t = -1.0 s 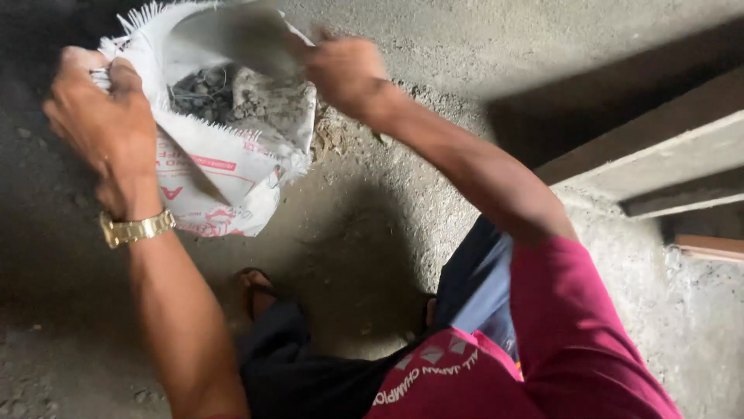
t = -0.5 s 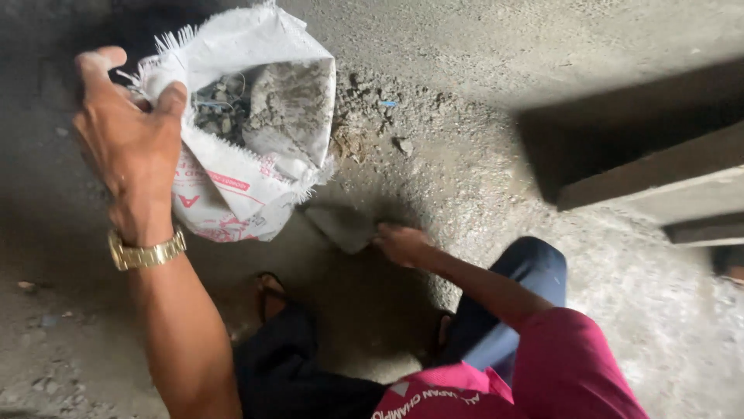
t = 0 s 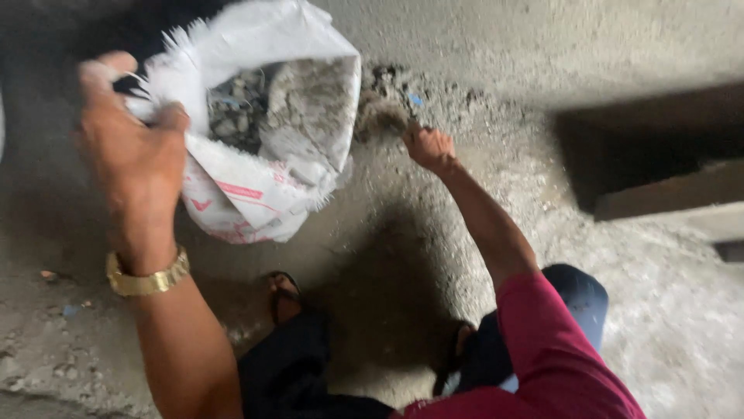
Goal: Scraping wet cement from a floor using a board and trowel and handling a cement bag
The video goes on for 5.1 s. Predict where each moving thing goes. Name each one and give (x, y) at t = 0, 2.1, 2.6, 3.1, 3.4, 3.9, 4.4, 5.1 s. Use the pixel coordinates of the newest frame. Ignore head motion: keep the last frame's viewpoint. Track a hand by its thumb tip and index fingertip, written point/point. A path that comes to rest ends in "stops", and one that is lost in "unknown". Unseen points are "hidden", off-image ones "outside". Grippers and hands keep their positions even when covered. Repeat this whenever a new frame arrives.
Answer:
white woven cement sack: (258, 128) hidden hidden (264, 112) (249, 123) (223, 126) (241, 125) (215, 152)
pointed metal trowel: (389, 120) (503, 198) (489, 152) (464, 97) (415, 109) (424, 177) (386, 120) (418, 100)
right hand: (404, 133)/(410, 138) (460, 235)/(469, 231) (435, 192)/(467, 183) (472, 133)/(466, 101) (443, 153)/(436, 142) (460, 180)/(473, 185) (402, 117)/(397, 119) (462, 114)/(483, 124)

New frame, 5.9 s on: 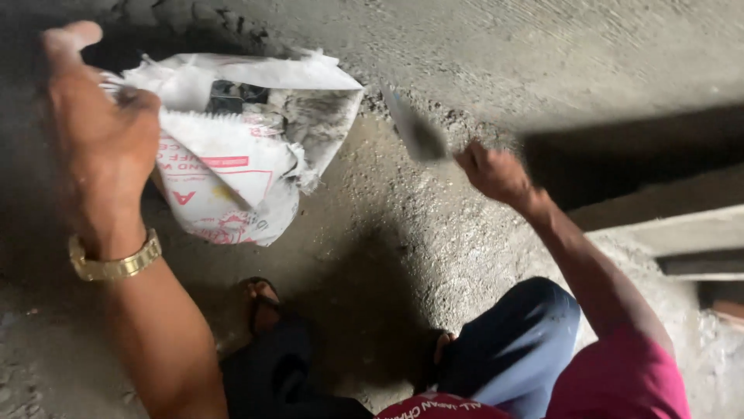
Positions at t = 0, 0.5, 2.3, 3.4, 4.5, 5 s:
white woven cement sack: (238, 142) hidden (213, 136) (242, 151) stops
pointed metal trowel: (418, 133) (346, 124) (383, 115) (415, 127) (392, 132) (391, 110)
right hand: (456, 157)/(464, 160) (363, 132)/(357, 139) (409, 136)/(397, 124) (435, 143)/(441, 142) (438, 144)/(455, 143) (416, 140)/(429, 146)

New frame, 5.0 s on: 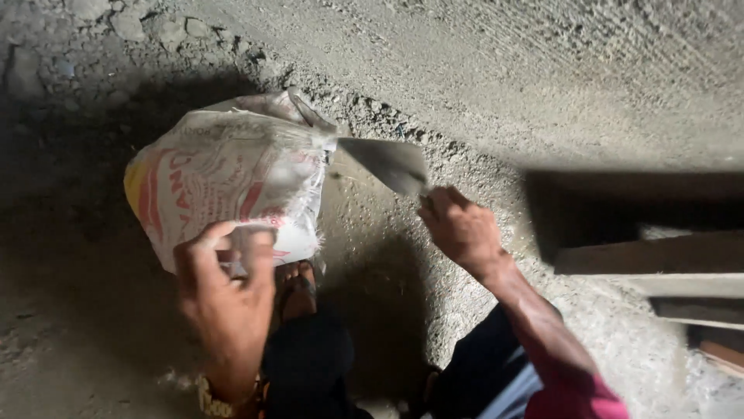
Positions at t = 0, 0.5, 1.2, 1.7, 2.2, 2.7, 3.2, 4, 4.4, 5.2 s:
white woven cement sack: (230, 180) (230, 180) (174, 179) (175, 175) (162, 158) (151, 133) (138, 155) (150, 177) (150, 168) (168, 165)
pointed metal trowel: (393, 165) (343, 207) (369, 211) (354, 174) (344, 162) (381, 184) (336, 218) (337, 152) (279, 102) (373, 166)
left hand: (262, 238)/(231, 229) (267, 217)/(250, 202) outside outside (309, 206)/(271, 194) (239, 159)/(229, 170) (208, 170)/(197, 184) (189, 197)/(186, 210) (187, 198)/(183, 209) (209, 199)/(200, 209)
right hand: (417, 200)/(430, 205) (362, 230)/(363, 225) (404, 261)/(398, 252) (377, 207)/(373, 200) (370, 214)/(366, 200) (406, 234)/(399, 229) (374, 241)/(368, 242) (356, 179)/(353, 181) (320, 132)/(306, 133) (397, 199)/(387, 190)

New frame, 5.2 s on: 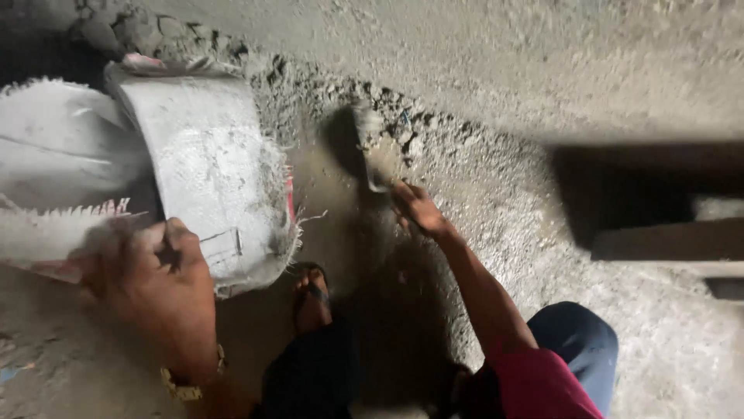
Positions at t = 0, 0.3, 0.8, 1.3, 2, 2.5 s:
white woven cement sack: (157, 175) (149, 179) (150, 172) (184, 161) (244, 177) (234, 193)
pointed metal trowel: (371, 157) (295, 135) (330, 152) (371, 173) (523, 175) (510, 188)
left hand: (171, 226)/(161, 239) (168, 223)/(169, 233) (168, 221)/(163, 234) (171, 216)/(177, 226) (184, 237)/(201, 255) (170, 260)/(168, 223)
right hand: (400, 191)/(389, 181) (325, 155)/(310, 154) (361, 178)/(351, 188) (410, 197)/(408, 204) (547, 230)/(533, 219) (459, 226)/(474, 214)

